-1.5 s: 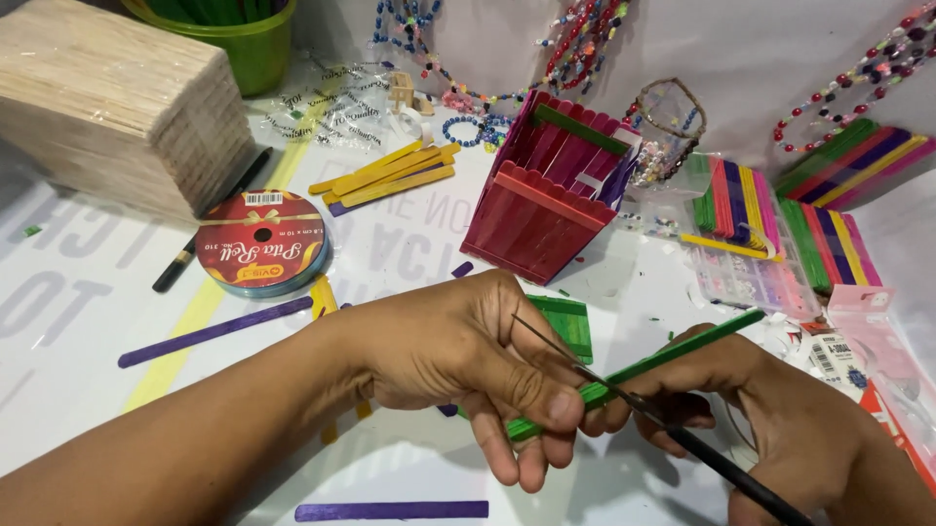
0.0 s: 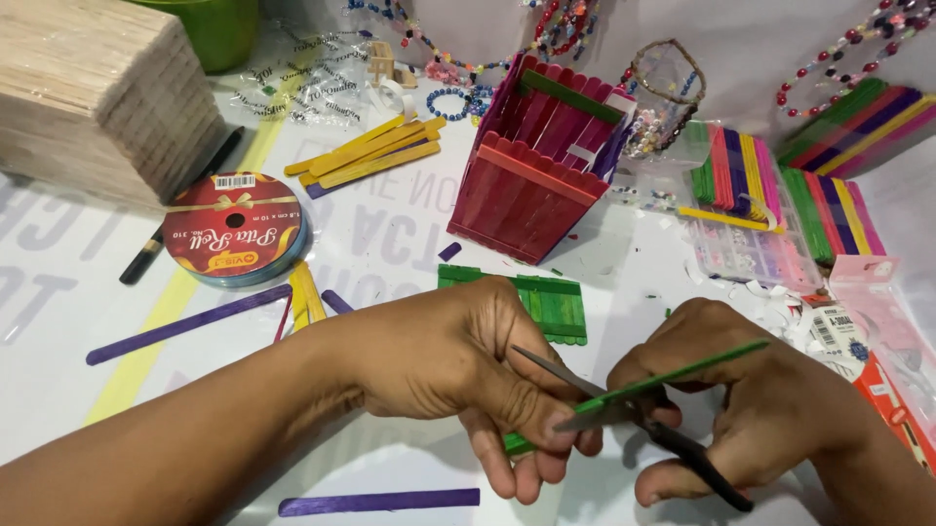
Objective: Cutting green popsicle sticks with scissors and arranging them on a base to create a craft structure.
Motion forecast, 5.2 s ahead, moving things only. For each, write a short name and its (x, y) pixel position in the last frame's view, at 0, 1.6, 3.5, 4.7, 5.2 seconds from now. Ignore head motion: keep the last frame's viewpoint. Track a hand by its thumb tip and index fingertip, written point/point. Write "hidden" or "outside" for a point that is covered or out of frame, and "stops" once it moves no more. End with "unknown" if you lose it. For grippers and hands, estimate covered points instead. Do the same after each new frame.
black scissors with red-lined handles: (636, 409) hidden (688, 381) stops
bunch of short green popsicle sticks: (563, 424) (548, 303) (554, 264) (562, 293) (561, 287)
left hand: (563, 436)/(587, 449) (561, 311)/(582, 304) (556, 282)/(575, 275) (566, 302)/(584, 301) (567, 304)/(581, 293)

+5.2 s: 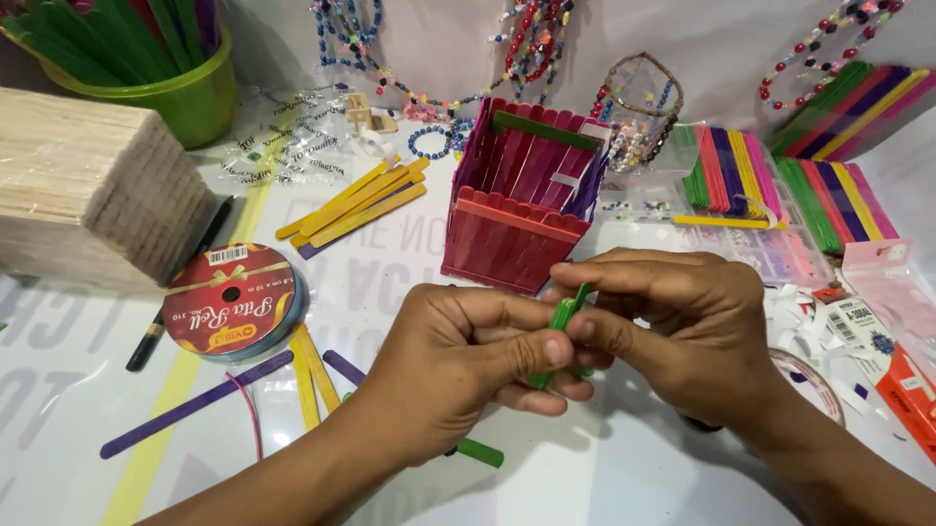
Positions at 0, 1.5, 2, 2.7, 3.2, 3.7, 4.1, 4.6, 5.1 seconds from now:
bunch of short green popsicle sticks: (560, 330) (584, 339) (566, 320) (567, 340) (571, 442) (565, 340) (566, 340) (568, 339) (572, 439)
left hand: (568, 349)/(582, 333) (582, 370)/(580, 338) (543, 357)/(547, 296) (584, 371)/(580, 320) (579, 466)/(587, 452) (580, 371)/(579, 345) (581, 364)/(578, 342) (578, 364)/(573, 337) (581, 471)/(593, 449)
right hand: (571, 323)/(563, 275) (553, 410)/(561, 299) (559, 344)/(551, 307) (595, 343)/(597, 327) (589, 434)/(578, 420) (589, 375)/(607, 266) (549, 405)/(572, 302) (590, 424)/(593, 254) (605, 447)/(584, 411)

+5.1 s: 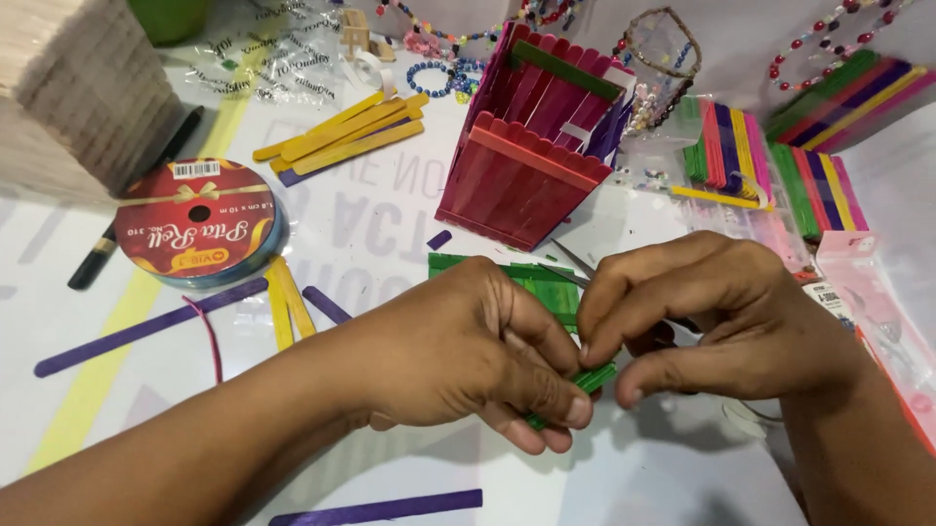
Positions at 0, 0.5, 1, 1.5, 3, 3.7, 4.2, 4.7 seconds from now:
black scissors with red-lined handles: (582, 267) (582, 267) (582, 267) (638, 304) (709, 272) (704, 313) (631, 366) (604, 368)
bunch of short green popsicle sticks: (576, 392) (569, 400) (568, 396) (524, 184) (521, 256) (516, 285) (486, 371) (493, 376)
left hand: (584, 423)/(591, 404) (574, 433)/(577, 404) (586, 419)/(577, 401) (545, 209)/(545, 187) (527, 287)/(541, 258) (508, 327)/(535, 296) (471, 405)/(509, 384) (482, 402)/(521, 394)
right hand: (614, 399)/(594, 363) (586, 400)/(580, 380) (594, 390)/(578, 370) (684, 373)/(686, 328) (775, 287)/(727, 255) (674, 413)/(638, 306) (699, 516)/(587, 361) (686, 509)/(576, 357)

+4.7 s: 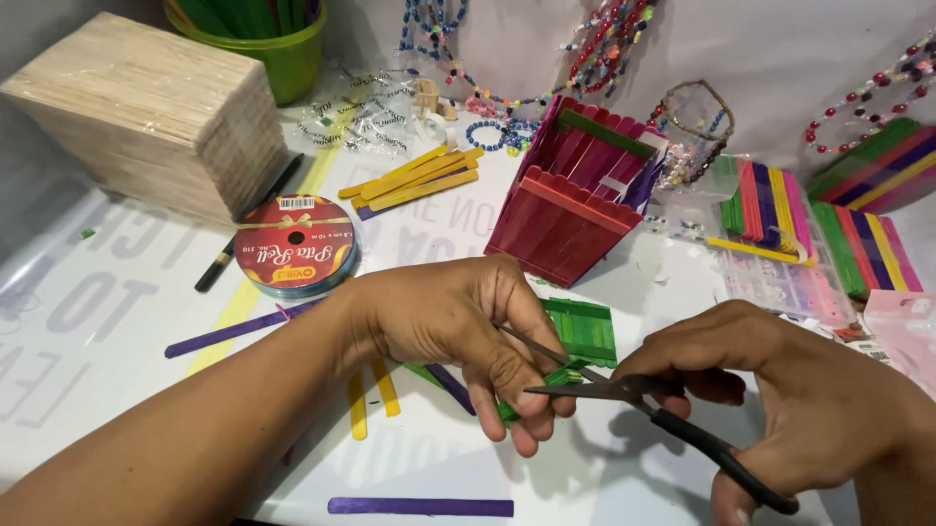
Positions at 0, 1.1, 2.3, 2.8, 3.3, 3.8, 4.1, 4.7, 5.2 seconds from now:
black scissors with red-lined handles: (641, 394) (650, 413) (695, 356) (756, 300) (665, 240) stops
bunch of short green popsicle sticks: (541, 392) (559, 408) (579, 345) (570, 278) (586, 290) (621, 299) (622, 290) (627, 314) (637, 310)
left hand: (532, 410)/(565, 411) (548, 422)/(580, 427) (582, 358)/(602, 353) (579, 296)/(589, 278) (591, 309)/(600, 289) (627, 308)/(649, 284) (615, 305)/(627, 281) (645, 316)/(646, 309) (639, 340)/(655, 325)
right hand: outside/(616, 386) (666, 497)/(657, 416) (751, 479)/(673, 348) (733, 363)/(755, 307) (691, 332)/(663, 309) (628, 309)/(627, 289) (644, 297)/(637, 276) (595, 358)/(646, 262) (646, 314)/(661, 259)

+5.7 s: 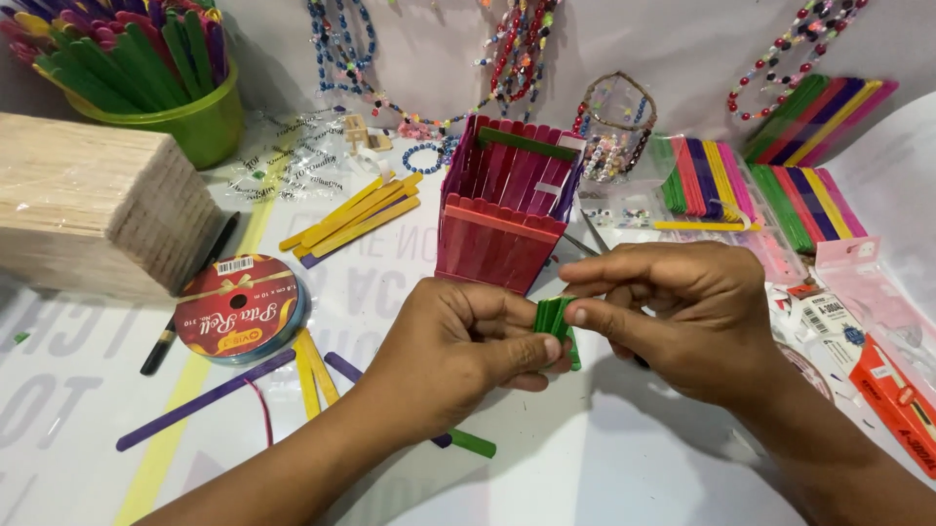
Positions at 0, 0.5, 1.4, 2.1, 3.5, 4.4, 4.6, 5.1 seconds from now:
bunch of short green popsicle sticks: (551, 321) (551, 314) (549, 317) (548, 327) (625, 306) (587, 343) (565, 353) (560, 348)
green popsicle stick panel: (567, 351) (567, 351) (567, 351) (567, 351) (567, 351) (531, 311) (521, 309) (522, 319)
left hand: (560, 347)/(567, 339) (553, 339)/(538, 330) (551, 340)/(527, 331) (554, 372)/(519, 281) (394, 506)/(405, 494) (493, 372)/(479, 377) (491, 370)/(491, 372) (493, 367)/(486, 358)
right hand: (570, 311)/(570, 266) (567, 312)/(564, 253) (562, 318)/(557, 279) (553, 345)/(536, 313) (627, 317)/(610, 300) (580, 347)/(570, 344) (557, 350)/(547, 349) (559, 341)/(547, 340)

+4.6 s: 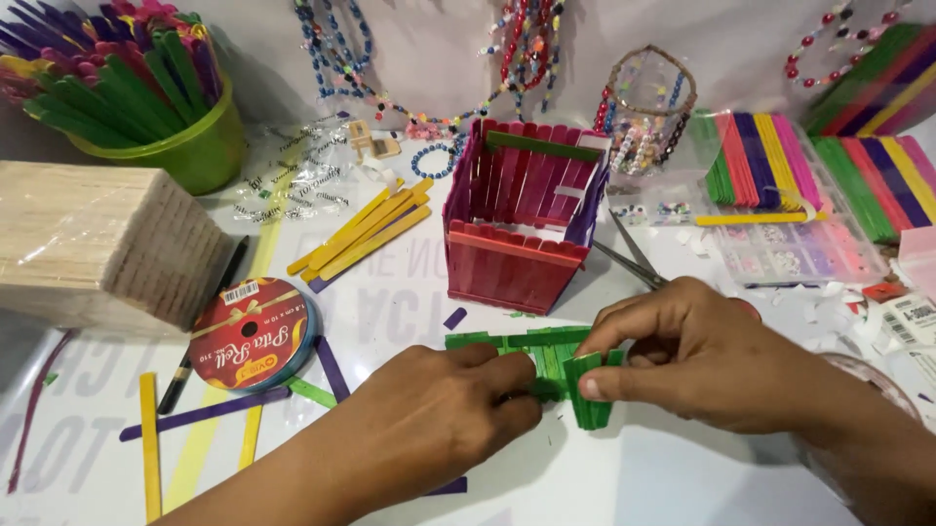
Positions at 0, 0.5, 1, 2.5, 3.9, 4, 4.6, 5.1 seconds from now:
bunch of short green popsicle sticks: (591, 389) (585, 381) (632, 324) (667, 275) (557, 404) (548, 404) (558, 442) (572, 443)
green popsicle stick panel: (532, 359) (535, 368) (556, 355) (542, 384) (519, 344) stops
left hand: (508, 409)/(508, 412) (510, 405)/(502, 395) (534, 386)/(510, 373) (504, 426)/(477, 357) (546, 431)/(550, 362) (538, 421)/(543, 360) (518, 468)/(513, 403) (533, 501)/(490, 468)
right hand: (581, 387)/(571, 382) (584, 375)/(571, 370) (630, 332)/(617, 318) (670, 269)/(674, 248) (556, 399)/(544, 390) (548, 402)/(536, 397) (547, 445)/(538, 439) (580, 452)/(569, 432)

